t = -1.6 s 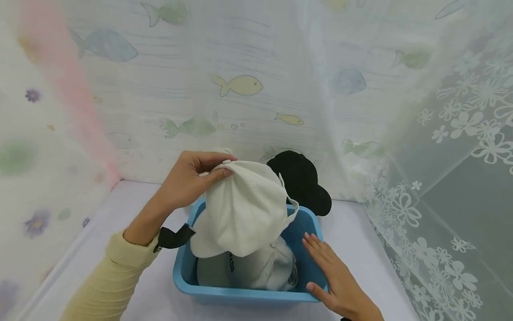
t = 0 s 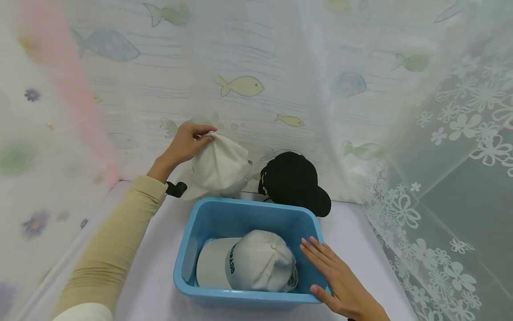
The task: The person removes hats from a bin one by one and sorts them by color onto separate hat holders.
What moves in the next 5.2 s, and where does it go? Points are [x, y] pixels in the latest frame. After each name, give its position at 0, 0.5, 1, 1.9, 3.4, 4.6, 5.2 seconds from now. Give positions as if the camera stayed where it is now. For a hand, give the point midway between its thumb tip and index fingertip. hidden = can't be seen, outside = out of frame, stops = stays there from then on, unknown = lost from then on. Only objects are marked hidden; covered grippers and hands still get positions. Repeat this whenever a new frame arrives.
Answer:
left hand: [212, 134] [220, 146] [221, 147] [212, 141] [175, 193] [173, 184] [179, 192]
right hand: [302, 264] [301, 262] [302, 263] [300, 262] [240, 167] [230, 166] [235, 173]

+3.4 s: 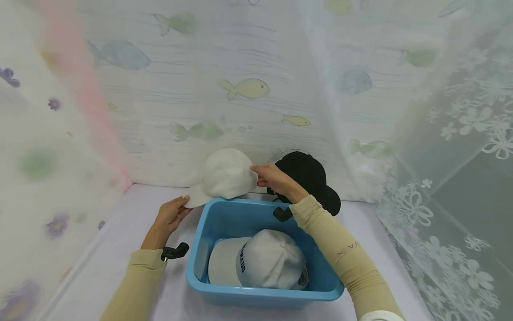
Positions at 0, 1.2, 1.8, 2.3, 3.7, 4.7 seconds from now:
left hand: [185, 196] [183, 187] [188, 195] [189, 199] [174, 178] [252, 179]
right hand: [248, 169] [239, 168] [243, 174] [243, 171] [254, 152] [302, 231]

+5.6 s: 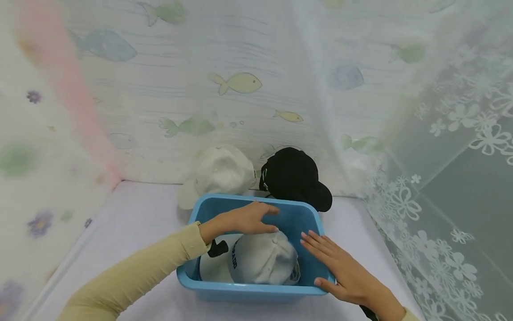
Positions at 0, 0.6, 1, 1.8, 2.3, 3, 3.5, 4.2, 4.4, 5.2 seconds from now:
white baseball cap with dark lettering: [253, 259] [254, 261] [253, 262] [255, 262] [256, 260] [256, 254] [257, 245] [252, 225] [248, 214] [215, 164]
left hand: [276, 220] [275, 243] [276, 247] [271, 251] [266, 249] [263, 237] [263, 225] [249, 202] [243, 189] [207, 136]

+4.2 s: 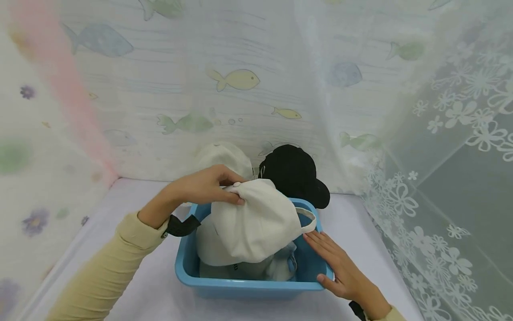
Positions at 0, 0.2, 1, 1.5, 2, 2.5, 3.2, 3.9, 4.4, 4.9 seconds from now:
white baseball cap with dark lettering: [250, 223] [247, 212] [212, 161] [217, 166] [218, 168] [220, 170] [220, 169] [215, 171] stops
left hand: [248, 200] [241, 187] [205, 133] [213, 141] [218, 145] [221, 149] [220, 149] [164, 167] [161, 194] [168, 197]
right hand: [309, 254] [308, 254] [308, 255] [308, 255] [308, 255] [309, 256] [309, 255] [295, 233] [265, 177] [247, 157]

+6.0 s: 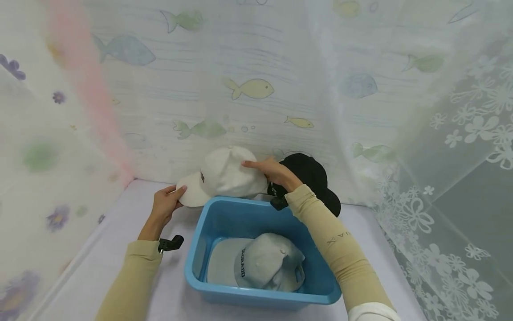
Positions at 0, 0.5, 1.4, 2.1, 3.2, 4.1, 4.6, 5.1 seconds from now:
left hand: [182, 185] [181, 183] [186, 188] [189, 191] [192, 168] [253, 178] [288, 202] [302, 225]
right hand: [249, 162] [245, 162] [243, 172] [242, 174] [274, 184] [315, 245] [315, 263] [318, 265]

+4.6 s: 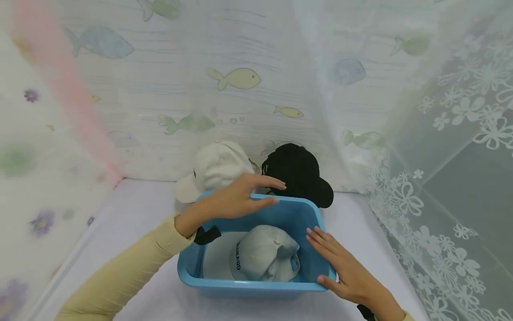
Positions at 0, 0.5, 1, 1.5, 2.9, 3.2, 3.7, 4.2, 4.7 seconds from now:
pale gray baseball cap with dark lettering: [255, 255] [255, 255] [255, 255] [255, 260] [259, 257] [262, 252] [264, 244] [264, 238] [264, 230]
left hand: [279, 195] [294, 217] [289, 232] [275, 242] [262, 237] [262, 227] [258, 217] [257, 214] [253, 204]

